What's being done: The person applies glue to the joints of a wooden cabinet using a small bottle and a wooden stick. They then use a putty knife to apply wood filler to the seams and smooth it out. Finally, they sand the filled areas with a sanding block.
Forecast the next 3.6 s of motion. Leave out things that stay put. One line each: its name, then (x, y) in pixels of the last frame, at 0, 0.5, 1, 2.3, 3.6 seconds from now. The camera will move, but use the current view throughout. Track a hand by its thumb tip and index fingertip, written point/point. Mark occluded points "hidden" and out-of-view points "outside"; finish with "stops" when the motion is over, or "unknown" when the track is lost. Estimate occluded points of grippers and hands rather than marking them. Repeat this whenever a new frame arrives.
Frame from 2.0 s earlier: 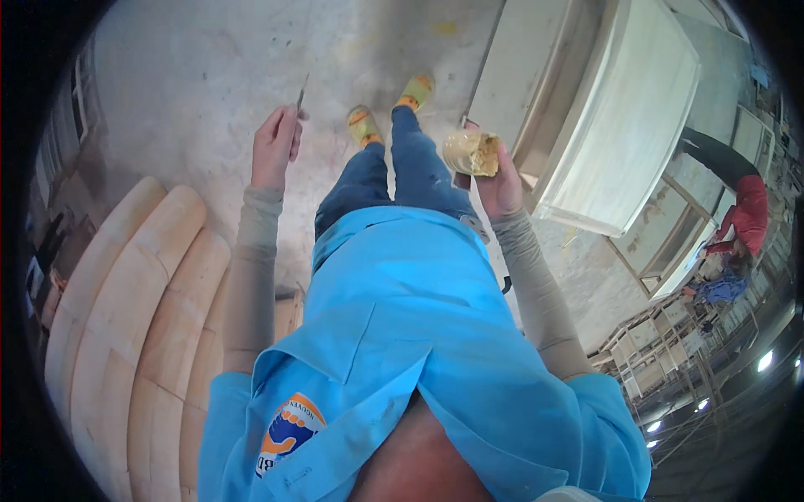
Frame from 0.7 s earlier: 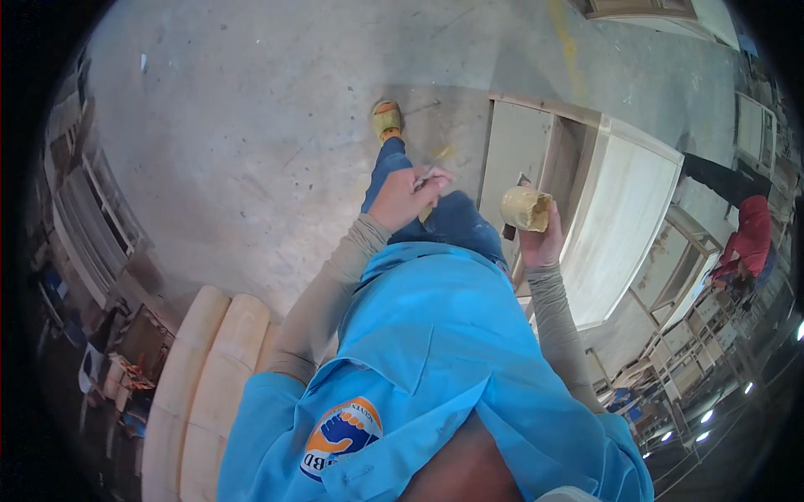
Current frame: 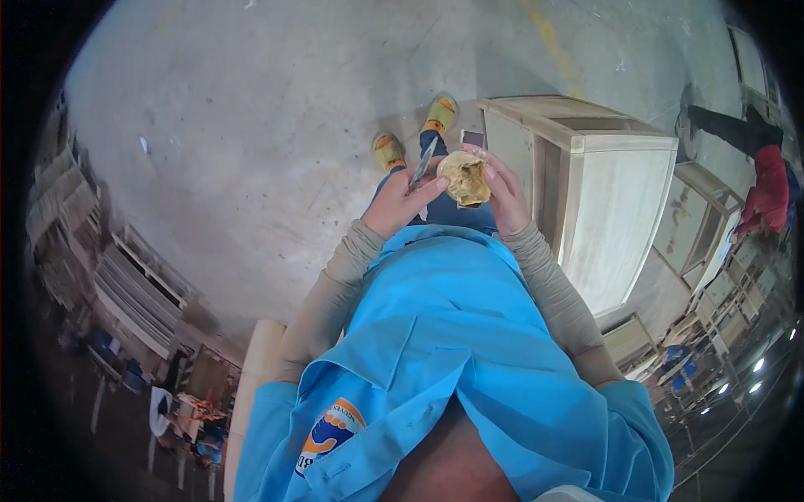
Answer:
narrow metal putty knife: (423, 164) (479, 113) (461, 44) outside outside
small cup of yellow wood filler: (464, 178) (519, 131) (505, 71) outside (655, 15)
flat dark brown sanding block: (472, 151) (533, 106) (543, 89) outside (646, 151)
left hand: (446, 183)/(446, 165) (509, 135)/(500, 118) (496, 66)/(486, 62) outside (655, 3)/(642, 5)
right hand: (486, 168)/(466, 149) (539, 125)/(522, 107) (565, 84)/(536, 77) outside (643, 146)/(651, 150)

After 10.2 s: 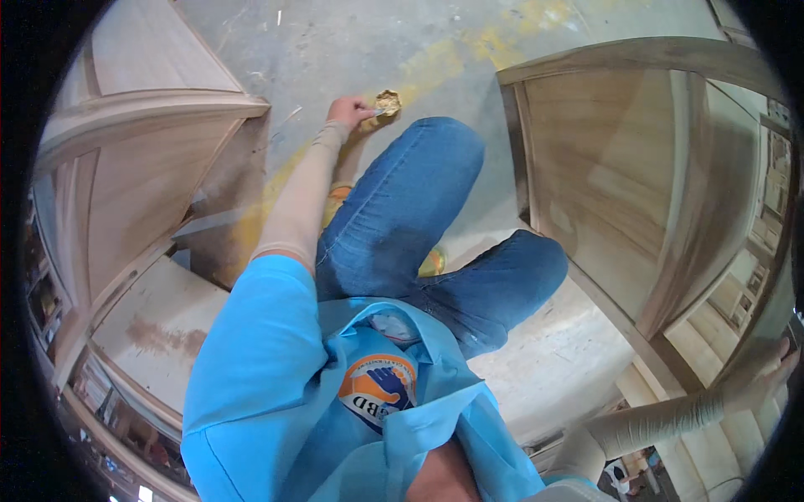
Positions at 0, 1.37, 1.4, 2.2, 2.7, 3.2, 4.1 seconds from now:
narrow metal putty knife: (362, 114) (528, 16) (525, 15) (590, 67) (579, 41) (719, 51) hidden
left hand: (374, 114)/(367, 112) (547, 19)/(546, 16) (541, 18)/(539, 15) (590, 74)/(593, 64) (580, 52)/(588, 41) (730, 77)/(743, 65) unknown

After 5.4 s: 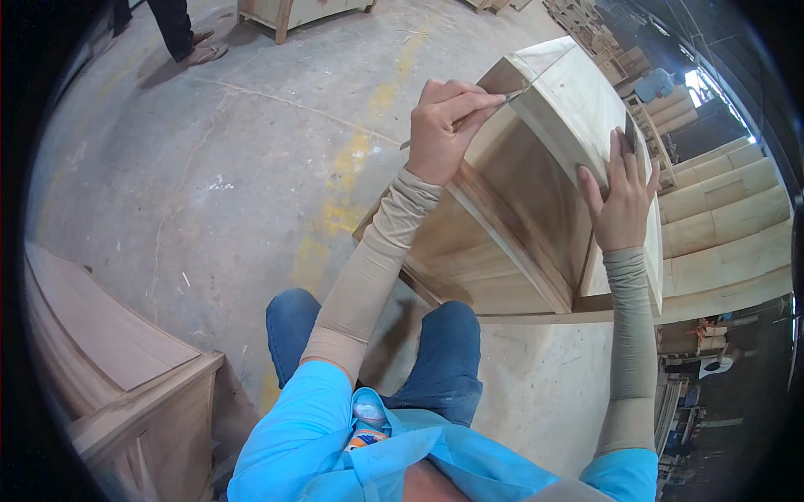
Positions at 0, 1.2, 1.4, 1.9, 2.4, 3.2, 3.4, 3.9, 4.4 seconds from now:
narrow metal putty knife: (477, 110) (475, 103) (473, 113) (472, 120) (468, 127) (464, 122) (463, 119) (467, 123) (463, 126)

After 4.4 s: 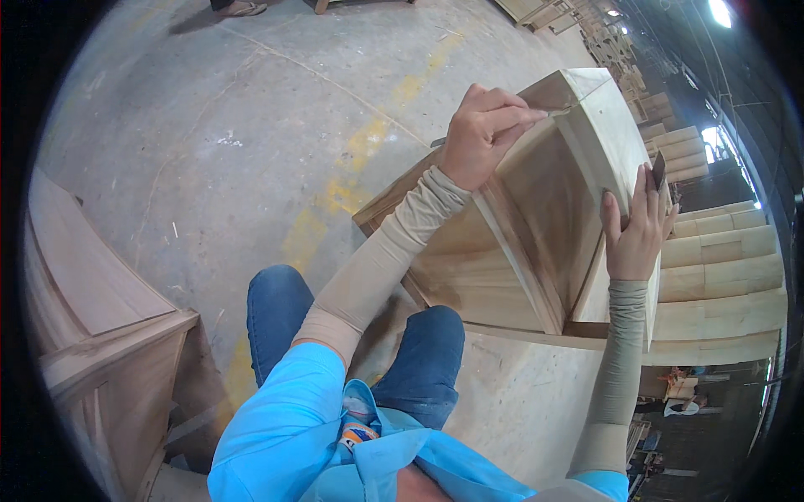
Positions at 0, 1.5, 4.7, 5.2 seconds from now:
narrow metal putty knife: (502, 127) (498, 120) (255, 294) (262, 289)
left hand: (528, 124)/(541, 114) (530, 121)/(541, 113) (271, 290)/(267, 288) (280, 288)/(278, 287)

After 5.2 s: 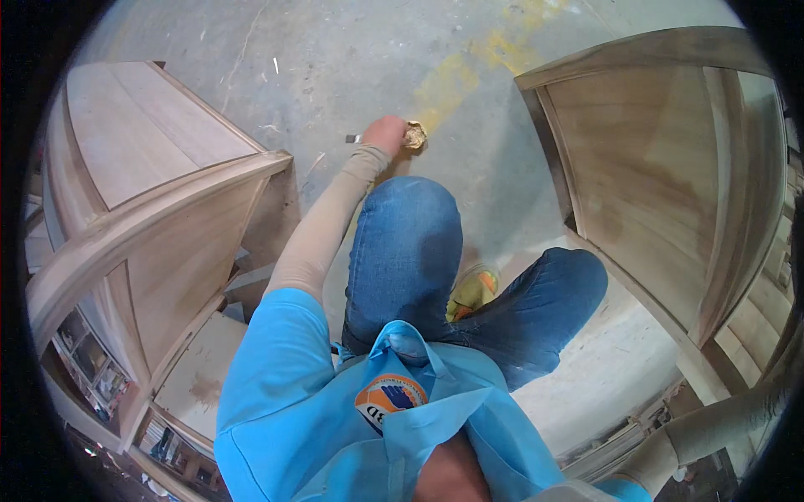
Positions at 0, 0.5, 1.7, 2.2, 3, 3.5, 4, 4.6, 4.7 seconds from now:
narrow metal putty knife: (377, 137) (398, 102) hidden hidden hidden hidden hidden hidden hidden
left hand: (401, 139)/(399, 137) (408, 98)/(407, 96) unknown

